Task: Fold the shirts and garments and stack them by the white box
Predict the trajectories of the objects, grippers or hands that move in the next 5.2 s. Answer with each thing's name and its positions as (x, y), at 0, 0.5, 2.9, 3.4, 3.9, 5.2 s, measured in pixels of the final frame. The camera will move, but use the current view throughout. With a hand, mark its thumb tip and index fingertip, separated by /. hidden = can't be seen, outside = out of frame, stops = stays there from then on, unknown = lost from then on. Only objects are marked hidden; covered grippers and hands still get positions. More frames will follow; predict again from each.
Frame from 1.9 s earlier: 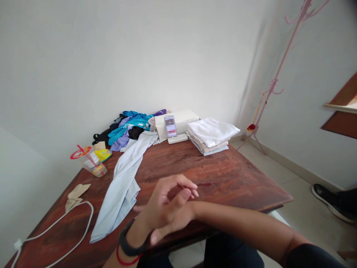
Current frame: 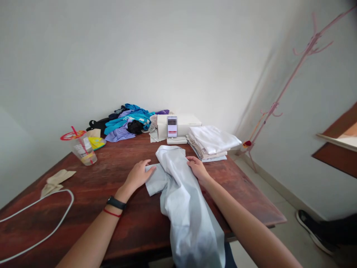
light blue short-sleeved shirt: (183, 201) (174, 203) (178, 198) (141, 226) (145, 228) (172, 248)
left hand: (154, 166)/(152, 161) (151, 159)/(152, 154) (151, 158)/(154, 161) unknown
right hand: (186, 163)/(185, 160) (180, 162)/(178, 160) (196, 150)/(192, 151) (130, 186)/(131, 201) (156, 178)/(148, 181) (231, 174)/(236, 181)

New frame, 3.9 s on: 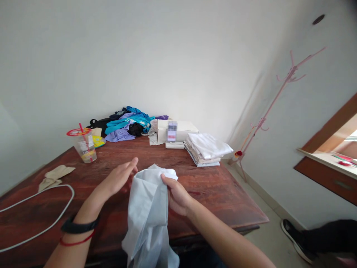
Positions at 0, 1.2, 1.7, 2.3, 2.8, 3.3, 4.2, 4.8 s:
light blue short-sleeved shirt: (150, 216) (170, 234) (170, 234) (167, 233) (169, 231) (172, 233) (170, 220) (169, 211)
left hand: (141, 163)/(140, 172) (92, 211)/(86, 213) (139, 186)/(129, 185) (158, 181)/(151, 184) (156, 173)/(160, 175) (142, 199)/(151, 205) (162, 173)/(160, 171) (159, 162)/(156, 161)
right hand: (160, 174)/(152, 177) (223, 176)/(228, 183) unknown

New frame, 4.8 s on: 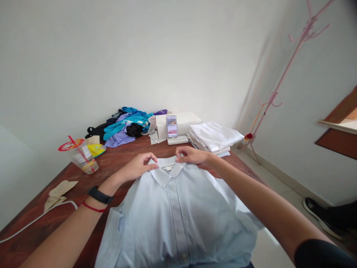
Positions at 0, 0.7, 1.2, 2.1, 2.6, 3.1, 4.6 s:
light blue short-sleeved shirt: (177, 220) (176, 214) (178, 213) (178, 218) (178, 217) (177, 219) (175, 234)
left hand: (159, 165)/(156, 164) (141, 179)/(135, 179) (135, 185)/(140, 174) (94, 218)/(94, 219) (110, 225)/(100, 209) (105, 230)/(104, 218) (196, 179)/(199, 171)
right hand: (176, 161)/(180, 160) (174, 159)/(172, 152) (176, 153)/(176, 149) (221, 191)/(219, 180) (222, 191)/(219, 179) (221, 191)/(219, 179) (193, 161)/(197, 165)

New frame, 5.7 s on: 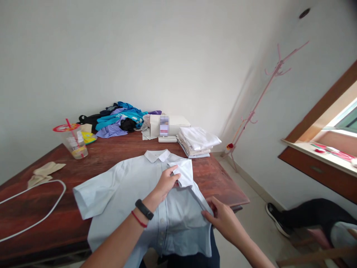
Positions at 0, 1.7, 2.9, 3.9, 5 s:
light blue short-sleeved shirt: (153, 207) (139, 202) (149, 197) (134, 192) (138, 195)
left hand: (182, 175)/(179, 166) (176, 237)/(171, 245) (168, 237)/(170, 240) (125, 168)/(121, 160) (143, 162)/(151, 163)
right hand: (204, 212)/(206, 209) (171, 163)/(172, 160) (162, 141)/(162, 141) (144, 149)/(143, 142) (160, 239)/(156, 225)

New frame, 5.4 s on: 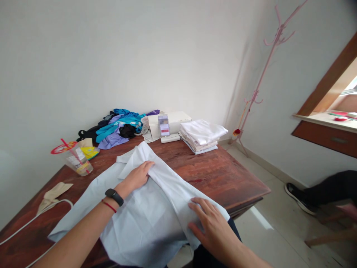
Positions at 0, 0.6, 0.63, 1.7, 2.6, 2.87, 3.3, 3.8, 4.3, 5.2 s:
light blue short-sleeved shirt: (146, 205) (144, 204) (144, 204) (144, 206) (147, 204) (143, 207) (144, 207) (146, 207) (152, 203) (152, 196)
left hand: (144, 174)/(155, 165) (143, 172)/(152, 164) (144, 172)/(153, 164) (159, 173)/(157, 173) unknown
right hand: (193, 224)/(187, 207) (193, 227)/(189, 207) (193, 228)/(189, 207) (171, 206)/(173, 201) (205, 263)/(205, 249) (196, 249)/(180, 239) (182, 222)/(173, 199) (191, 194)/(188, 186) (197, 181)/(198, 183) (215, 188)/(203, 181)

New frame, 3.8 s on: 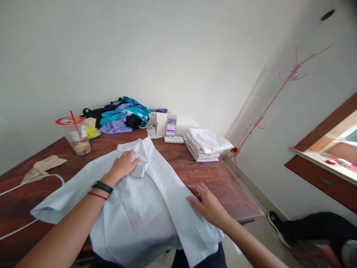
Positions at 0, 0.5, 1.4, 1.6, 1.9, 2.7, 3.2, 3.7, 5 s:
light blue short-sleeved shirt: (142, 201) (148, 199) (151, 192) (151, 193) (151, 192) (155, 185) stops
left hand: (139, 157)/(135, 153) (140, 155)/(133, 148) (155, 159)/(158, 151) (177, 175)/(182, 168) (180, 166)/(176, 157) (160, 145)/(148, 138) (156, 142)/(144, 136) (154, 142)/(151, 142) (147, 231)/(149, 211)
right hand: (189, 199)/(187, 190) (196, 187)/(197, 190) (213, 198)/(202, 189) (213, 192)/(206, 189) (216, 193)/(210, 190) (186, 185)/(183, 169) (186, 185)/(185, 167) (191, 178)/(187, 166) outside/(153, 221)

